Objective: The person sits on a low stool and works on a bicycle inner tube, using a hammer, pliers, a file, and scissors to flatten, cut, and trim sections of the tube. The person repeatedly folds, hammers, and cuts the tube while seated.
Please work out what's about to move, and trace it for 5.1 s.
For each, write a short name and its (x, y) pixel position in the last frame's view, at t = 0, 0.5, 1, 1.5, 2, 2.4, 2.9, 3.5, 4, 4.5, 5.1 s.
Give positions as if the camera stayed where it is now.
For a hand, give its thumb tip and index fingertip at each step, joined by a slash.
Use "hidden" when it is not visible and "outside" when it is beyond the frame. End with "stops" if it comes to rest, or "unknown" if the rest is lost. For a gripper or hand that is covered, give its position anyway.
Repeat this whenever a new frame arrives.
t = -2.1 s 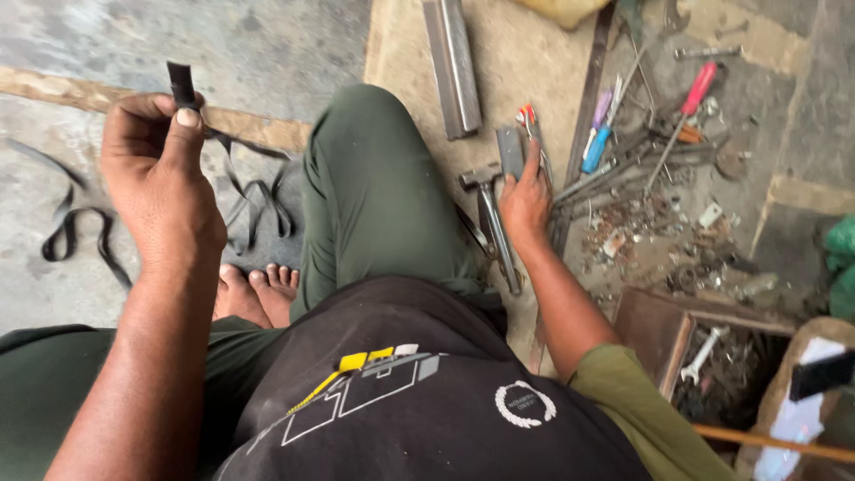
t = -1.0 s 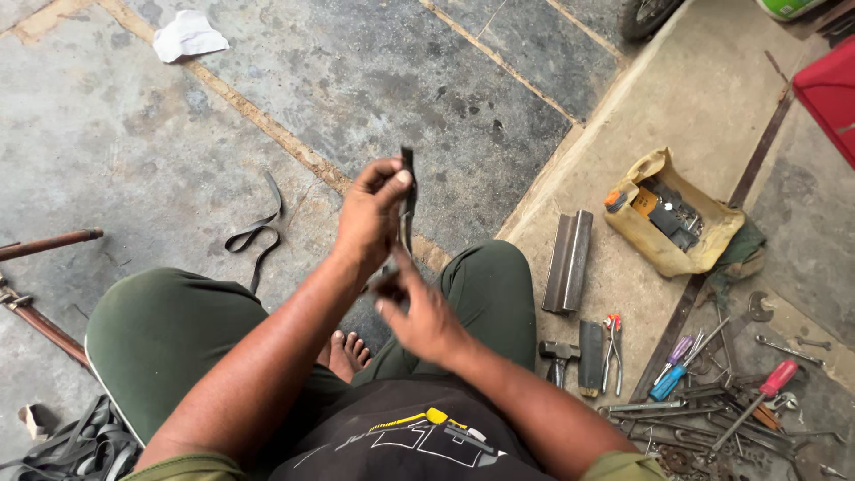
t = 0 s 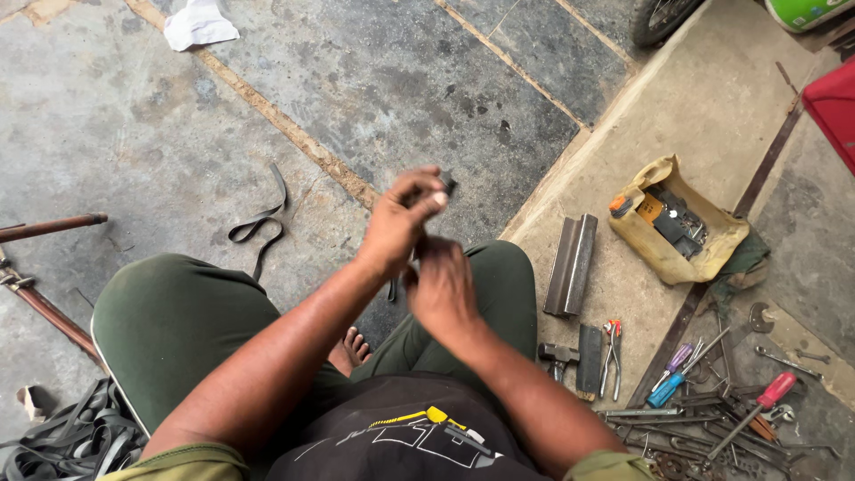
black rubber inner tube strip: (430, 211) (420, 192) (432, 197) (424, 189) (433, 194) (425, 185) (438, 195) (439, 197) (430, 204) (474, 219) (481, 183)
left hand: (436, 194)/(433, 186) (428, 190)/(425, 181) (427, 186)/(423, 178) (435, 186)/(433, 176) (449, 191)/(450, 183) (434, 177)/(432, 168) (443, 188)/(441, 180) (440, 192)/(440, 192) (429, 198)/(432, 194) (461, 214)/(466, 208) (456, 195)/(457, 190)
right hand: (402, 280)/(413, 255) (395, 282)/(407, 246) (378, 293)/(409, 227) (396, 284)/(413, 239) (405, 275)/(420, 233) (393, 277)/(412, 229) (395, 275)/(419, 216) (474, 243)/(474, 244) (477, 233)/(473, 238) (479, 217)/(473, 213) (478, 171)/(472, 164)

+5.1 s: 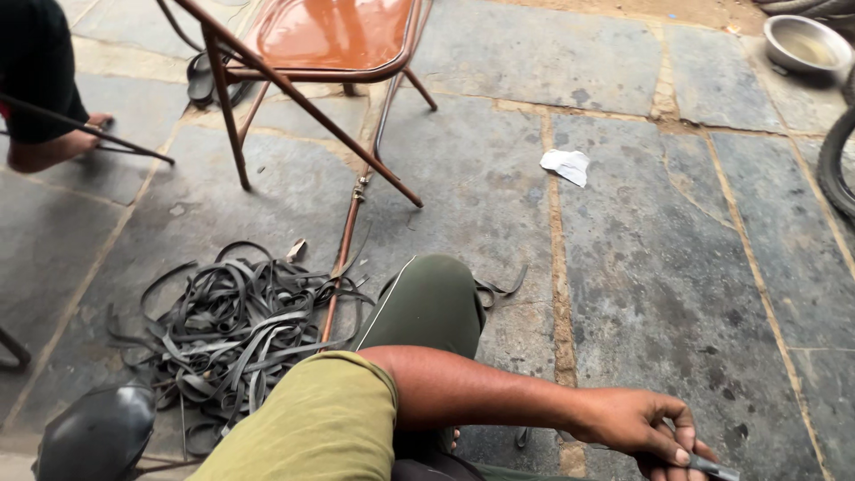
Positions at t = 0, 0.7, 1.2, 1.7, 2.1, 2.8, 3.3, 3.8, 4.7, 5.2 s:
black rubber inner tube strip: (701, 465) outside outside outside outside outside outside outside (652, 456) (649, 449)
left hand: (681, 451)/(682, 446) (676, 478)/(682, 469) outside/(692, 474) outside outside outside outside outside (640, 440)/(655, 445) (632, 431)/(644, 436)
right hand: (697, 448)/(696, 436) outside outside outside outside outside outside outside outside/(684, 478) outside/(677, 471)

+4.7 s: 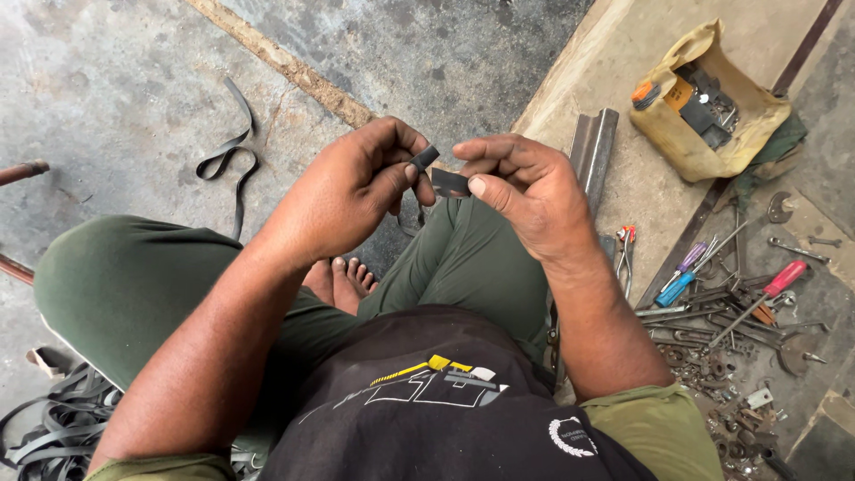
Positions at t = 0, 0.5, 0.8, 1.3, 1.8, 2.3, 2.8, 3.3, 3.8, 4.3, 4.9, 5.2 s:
black rubber inner tube strip: (432, 167) (428, 160) (428, 172) (426, 189) (424, 190) (422, 193) (427, 196) (423, 184) (373, 125) (357, 98) (629, 178) (602, 177)
left hand: (412, 170)/(426, 156) (404, 167)/(416, 155) (408, 181)/(425, 166) (411, 197)/(427, 189) (409, 199)/(424, 190) (410, 200)/(424, 191) (408, 209)/(426, 196) (407, 187)/(400, 188) (348, 107)/(348, 111) (342, 57)/(342, 54) (615, 180)/(606, 183) (591, 184)/(587, 188)
right hand: (476, 184)/(465, 150) (459, 185)/(459, 148) (466, 182)/(466, 170) (444, 189)/(449, 178) (438, 190)/(449, 178) (435, 191)/(446, 182) (434, 197)/(445, 182) (438, 218)/(437, 180) (567, 191)/(582, 173) (606, 254)/(617, 247) (743, 183)/(714, 141) (714, 174)/(707, 162)

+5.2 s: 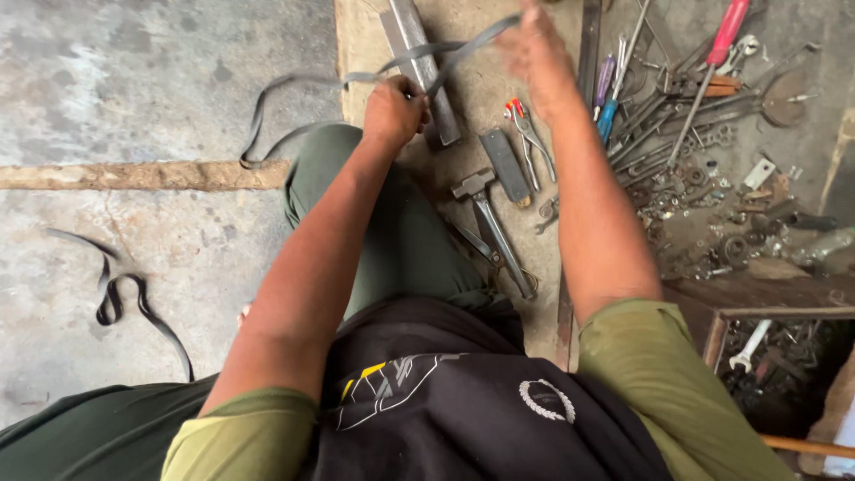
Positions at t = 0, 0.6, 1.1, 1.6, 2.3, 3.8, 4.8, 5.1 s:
black rubber inner tube strip: (430, 83) (427, 91) (424, 96) (421, 100) (424, 100) (429, 98) stops
steel hammer: (490, 220) (483, 211) (479, 140) (439, 100) (447, 103) (454, 88) (459, 105) (465, 118)
right hand: (523, 8)/outside (477, 224)/(492, 210) (473, 150)/(481, 147) (445, 120)/(461, 113) (452, 127)/(469, 121) (461, 108)/(477, 99) (463, 121)/(479, 110) (463, 136)/(479, 132)

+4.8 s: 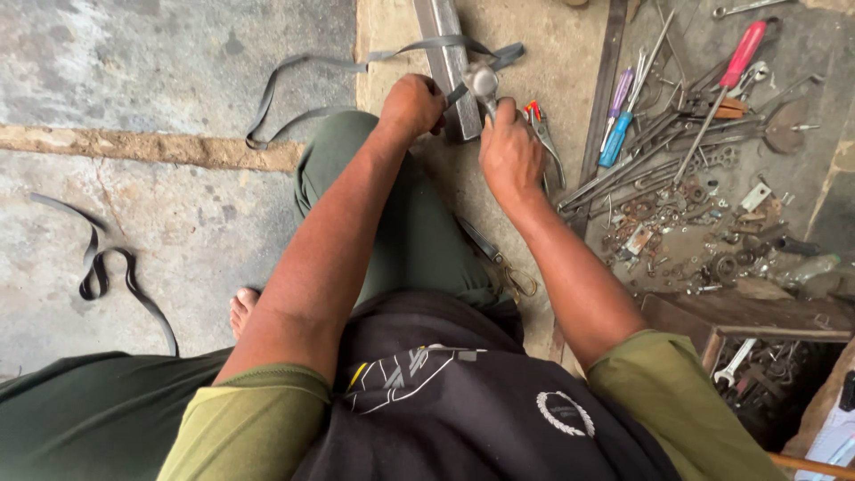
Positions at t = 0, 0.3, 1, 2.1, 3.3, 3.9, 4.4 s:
black rubber inner tube strip: (453, 94) (453, 88) (270, 32) (207, 235) (201, 236) (222, 227) (237, 214)
steel hammer: (490, 104) (494, 118) (504, 240) hidden hidden hidden (364, 419)
left hand: (445, 96)/(444, 110) (444, 94)/(442, 105) outside (231, 284)/(239, 255) (225, 259)/(240, 250) (221, 266)/(205, 215) (227, 273)/(224, 218)
right hand: (486, 120)/(504, 110) (485, 135)/(500, 133) (481, 202)/(496, 201) (129, 120)/(114, 99) (180, 181)/(132, 154) (178, 139)/(188, 138) (205, 14)/(249, 53)

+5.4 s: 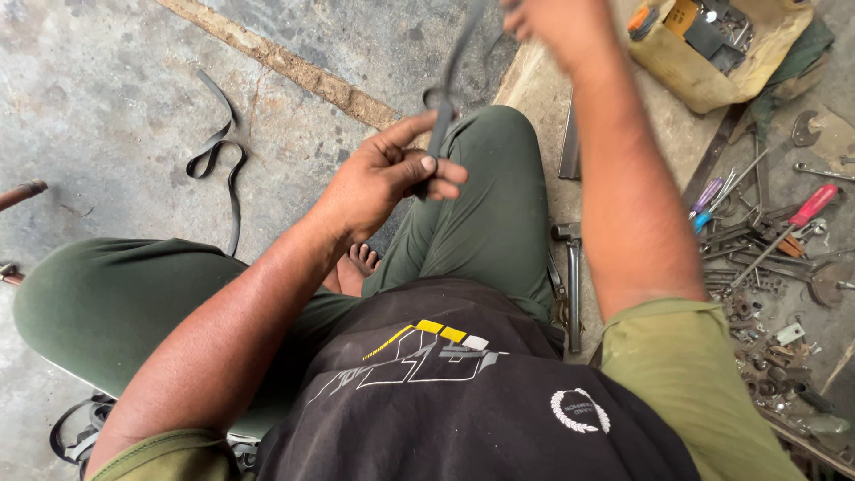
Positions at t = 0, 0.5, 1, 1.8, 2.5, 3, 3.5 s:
black rubber inner tube strip: (441, 123) (447, 121) (438, 118) (463, 132) (442, 134) (428, 135) (426, 136)
left hand: (428, 161)/(442, 118) (424, 160)/(432, 120) (428, 159)/(445, 115) (436, 179)/(459, 155) (431, 158)/(443, 136) (419, 148)/(428, 111) (419, 147)/(425, 107)

